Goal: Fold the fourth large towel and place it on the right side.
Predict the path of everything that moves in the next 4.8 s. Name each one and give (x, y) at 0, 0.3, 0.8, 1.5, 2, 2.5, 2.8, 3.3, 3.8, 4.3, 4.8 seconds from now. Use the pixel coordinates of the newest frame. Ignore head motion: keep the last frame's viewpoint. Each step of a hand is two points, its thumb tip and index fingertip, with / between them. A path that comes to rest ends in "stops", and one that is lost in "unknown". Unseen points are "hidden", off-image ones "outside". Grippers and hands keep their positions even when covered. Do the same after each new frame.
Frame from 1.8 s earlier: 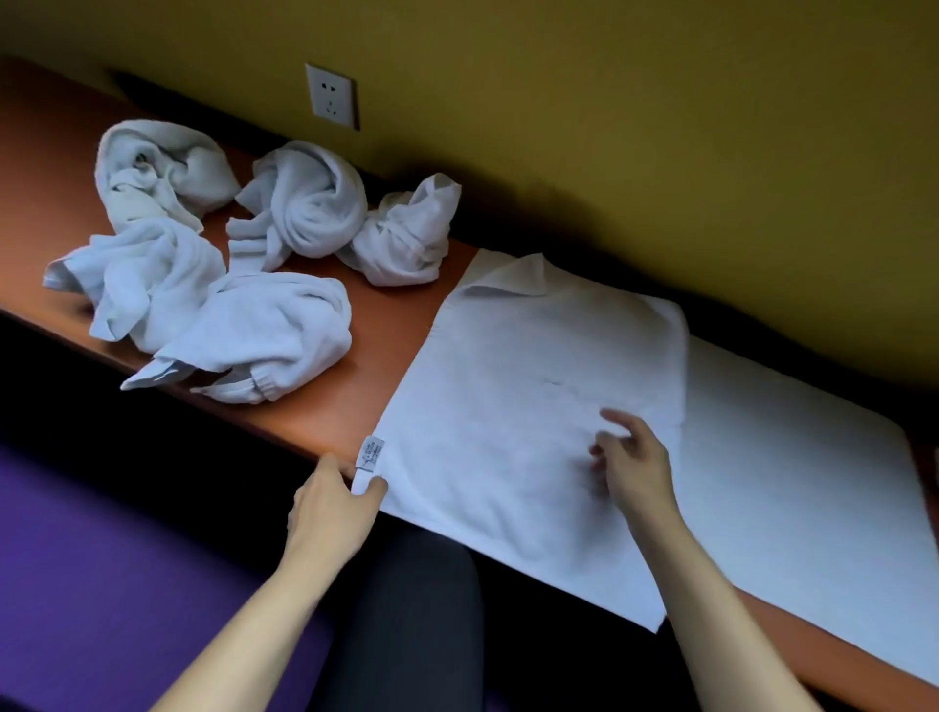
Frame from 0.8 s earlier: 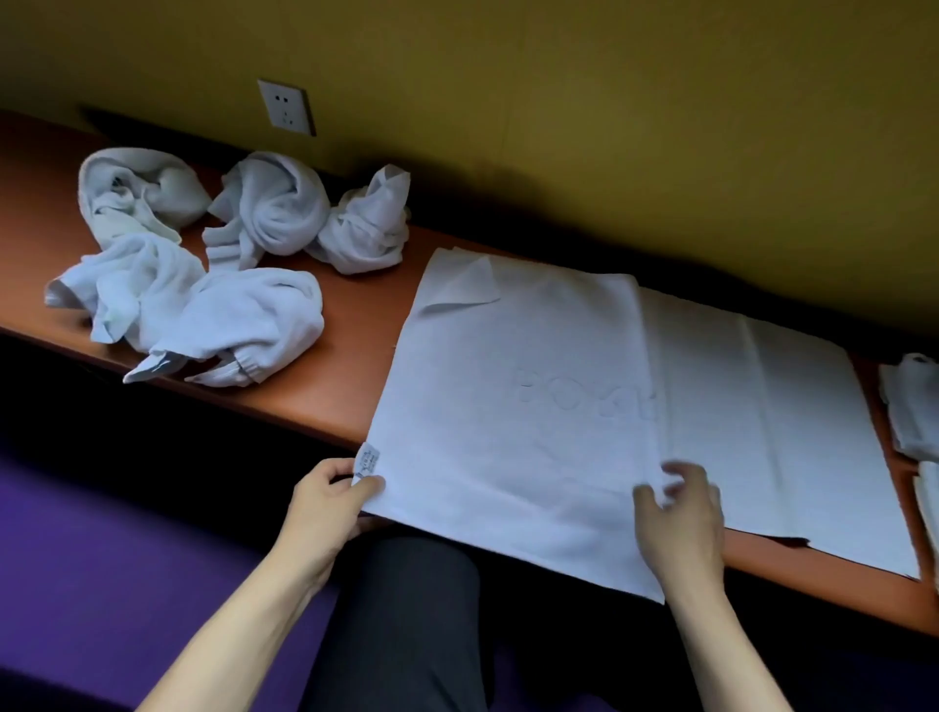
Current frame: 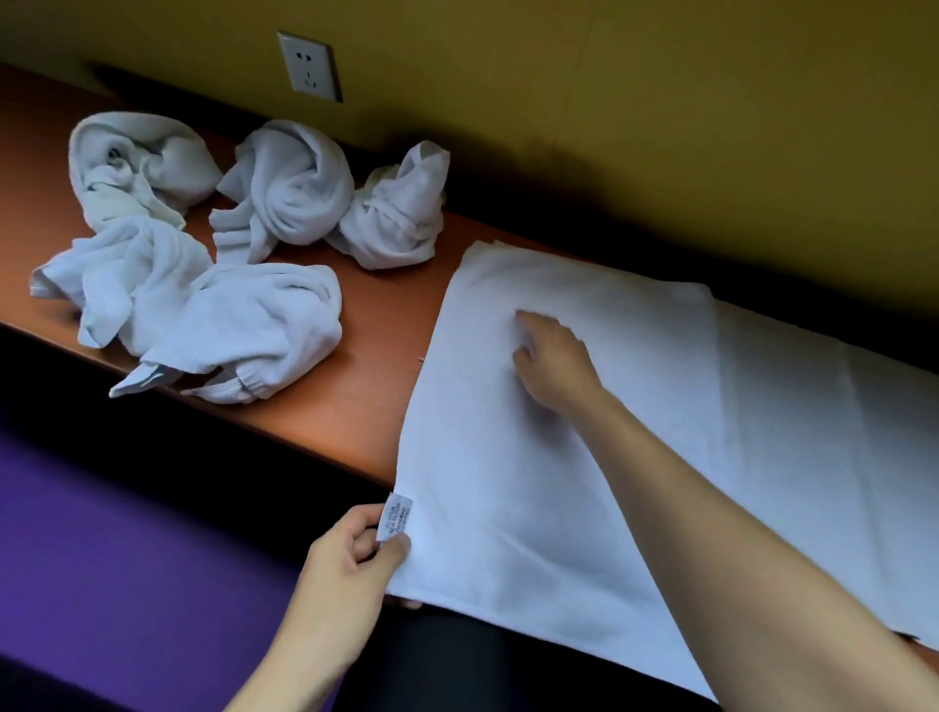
white towel with embossed lettering: (555, 455) (573, 463) (619, 515) (666, 550) (597, 418) (592, 407) (578, 406) (515, 401) (479, 374) (489, 391) (686, 436)
left hand: (402, 542)/(414, 523) (401, 533)/(410, 539) (386, 551)/(397, 539) (403, 516)/(403, 485) (430, 303)/(421, 324) (497, 373)/(485, 341) (508, 432)/(502, 381) (431, 443)/(414, 409) (379, 406)/(399, 417) (449, 384)/(435, 404) (599, 432)/(585, 412)
right hand: (526, 348)/(525, 311) (643, 550)/(650, 510) (755, 667)/(745, 670) (863, 561)/(883, 545) (770, 323)/(754, 329) (711, 380)/(729, 369) (705, 442)/(710, 446) (581, 351)/(575, 336) (449, 394)/(443, 396) (524, 386)/(531, 393) (709, 435)/(712, 419)

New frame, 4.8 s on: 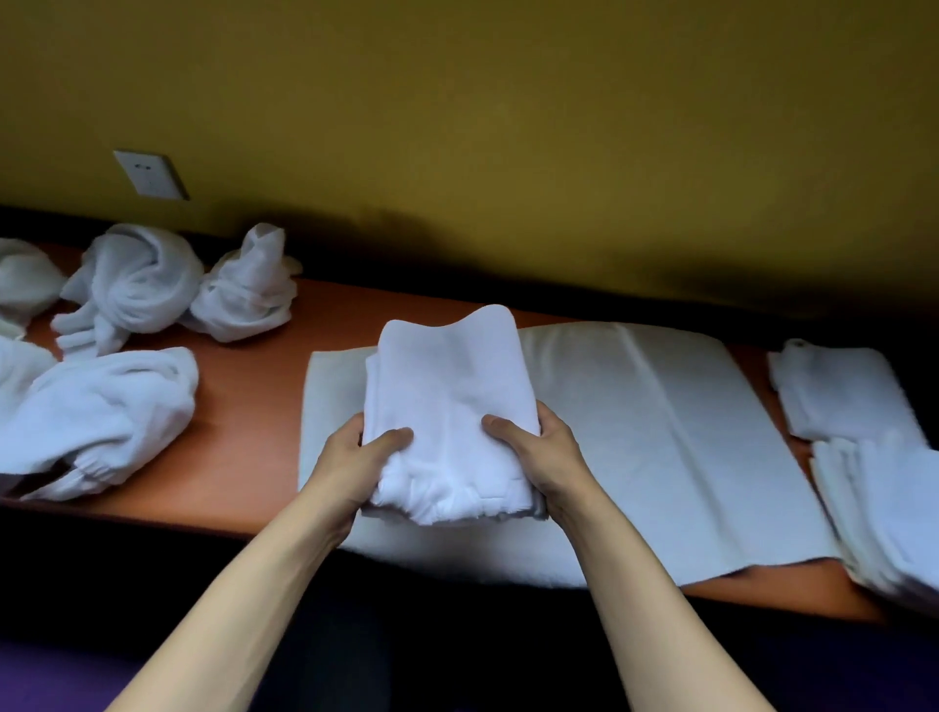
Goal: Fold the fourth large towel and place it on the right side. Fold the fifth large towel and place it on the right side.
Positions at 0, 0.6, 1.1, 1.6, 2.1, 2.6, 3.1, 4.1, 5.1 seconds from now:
white towel with embossed lettering: (452, 418) (730, 471) (859, 427) (845, 366) (840, 380) (840, 385) (862, 381) stops
white towel with yellowish stain: (587, 455) (587, 455) (587, 455) (587, 455) (587, 455) (587, 455) (533, 457) (506, 435) (474, 424)
left hand: (411, 435)/(405, 422) (747, 509)/(723, 470) (868, 447)/(860, 408) (883, 313)/(861, 320) (831, 383)/(817, 357) (813, 404)/(807, 368) (526, 458)/(504, 423) (431, 362)/(413, 328) (711, 541)/(728, 537)
right hand: (490, 415)/(500, 404) (811, 490)/(811, 476) outside outside (917, 409)/(910, 396) (908, 414)/(914, 393) (662, 455)/(666, 419) (615, 436)/(635, 409) (717, 389)/(724, 384)

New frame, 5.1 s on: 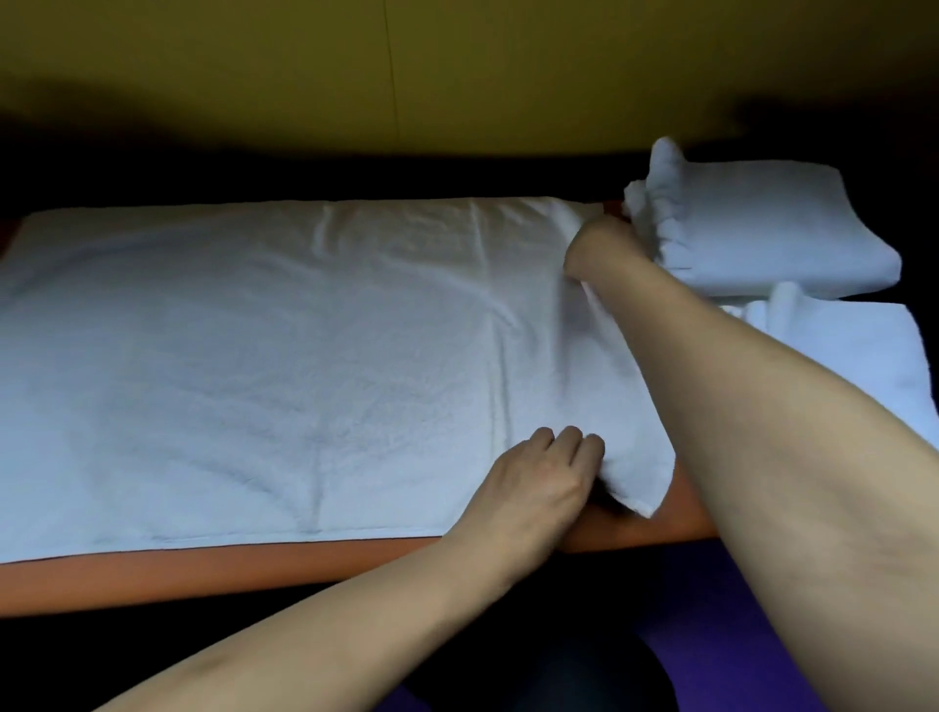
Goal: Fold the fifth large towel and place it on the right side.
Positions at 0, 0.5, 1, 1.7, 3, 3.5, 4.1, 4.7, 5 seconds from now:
white towel with yellowish stain: (301, 374) (293, 401) (301, 423) (159, 450) (146, 449) (19, 682) (126, 522) (231, 455) (208, 461)
left hand: (554, 484)/(574, 475) (609, 502)/(586, 545) (524, 577)/(510, 633) outside outside outside outside (55, 418)/(57, 383) (105, 514)/(127, 438)
right hand: (580, 271)/(593, 262) (560, 252)/(593, 242) (693, 176)/(693, 154) (123, 137)/(169, 78) (360, 590)/(352, 615) outside (385, 399)/(389, 420) (398, 373)/(410, 362) (376, 458)/(414, 458)

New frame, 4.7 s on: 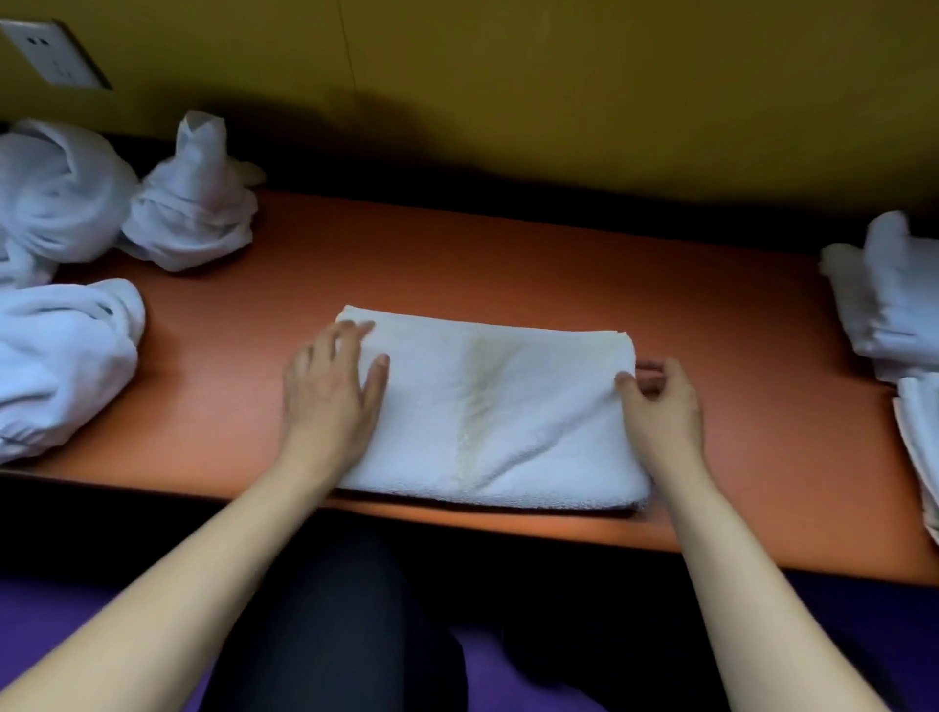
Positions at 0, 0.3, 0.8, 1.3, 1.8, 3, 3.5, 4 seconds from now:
white towel with yellowish stain: (484, 414) (478, 408) (486, 398) (416, 378) (411, 396) (923, 444) (932, 432) outside
left hand: (380, 357)/(367, 330) (404, 439)/(405, 384) (357, 417)/(332, 376) (240, 393)/(275, 383) (320, 416)/(289, 391) outside outside outside
right hand: (628, 373)/(634, 366) (609, 441)/(633, 449) (552, 379)/(541, 369) (271, 385)/(307, 368) (430, 402)/(461, 398) outside outside outside

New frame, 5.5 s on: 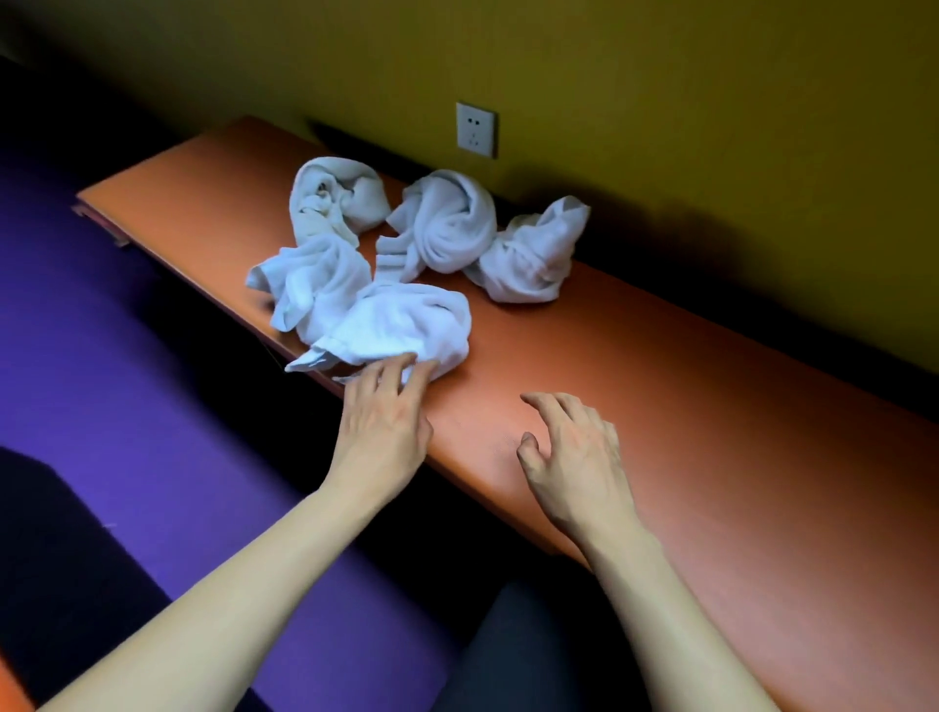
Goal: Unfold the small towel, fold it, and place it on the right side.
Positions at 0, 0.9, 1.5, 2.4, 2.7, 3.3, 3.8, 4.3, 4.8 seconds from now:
small white towel with blue tag: (399, 330) (554, 433) (697, 529) (888, 493) outside outside outside outside (804, 543)
left hand: (411, 421)/(425, 366) (600, 449)/(594, 431) (771, 465)/(725, 475) (808, 265)/(853, 200) outside unknown
right hand: (531, 441)/(528, 400) (605, 501)/(611, 456) (836, 570)/(817, 522) outside outside outside outside unknown

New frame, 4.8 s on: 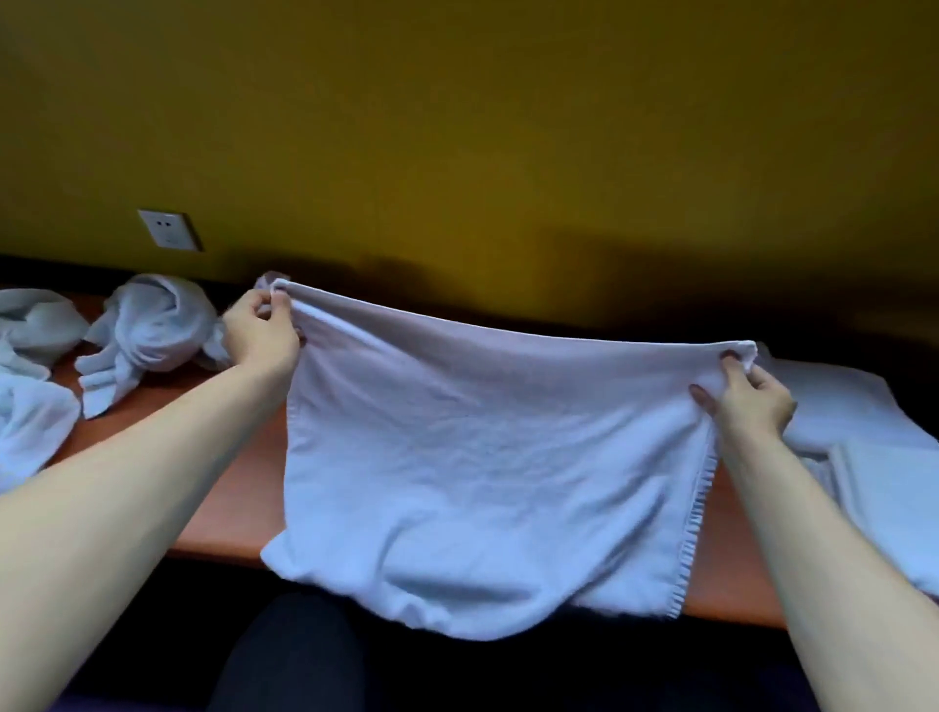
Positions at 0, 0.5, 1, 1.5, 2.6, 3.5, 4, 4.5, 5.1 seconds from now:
small white towel with blue tag: (491, 470) (503, 456) (514, 464) (522, 469) (556, 466) (502, 468) (477, 465) (487, 455) (489, 512)
left hand: (270, 291)/(285, 310) (352, 282)/(352, 304) (399, 408)/(386, 388) (383, 438)/(368, 413) (734, 592)/(739, 577) (449, 505)/(458, 528) (370, 509)/(367, 533) (375, 527)/(357, 535) (373, 612)/(383, 568)
right hand: (724, 354)/(721, 375) (674, 341)/(682, 345) (633, 423)/(639, 400) (639, 426)/(644, 401) (719, 367)/(717, 371) (554, 296)/(546, 299) (486, 321)/(476, 324) (545, 553)/(573, 568) (612, 614)/(607, 611)

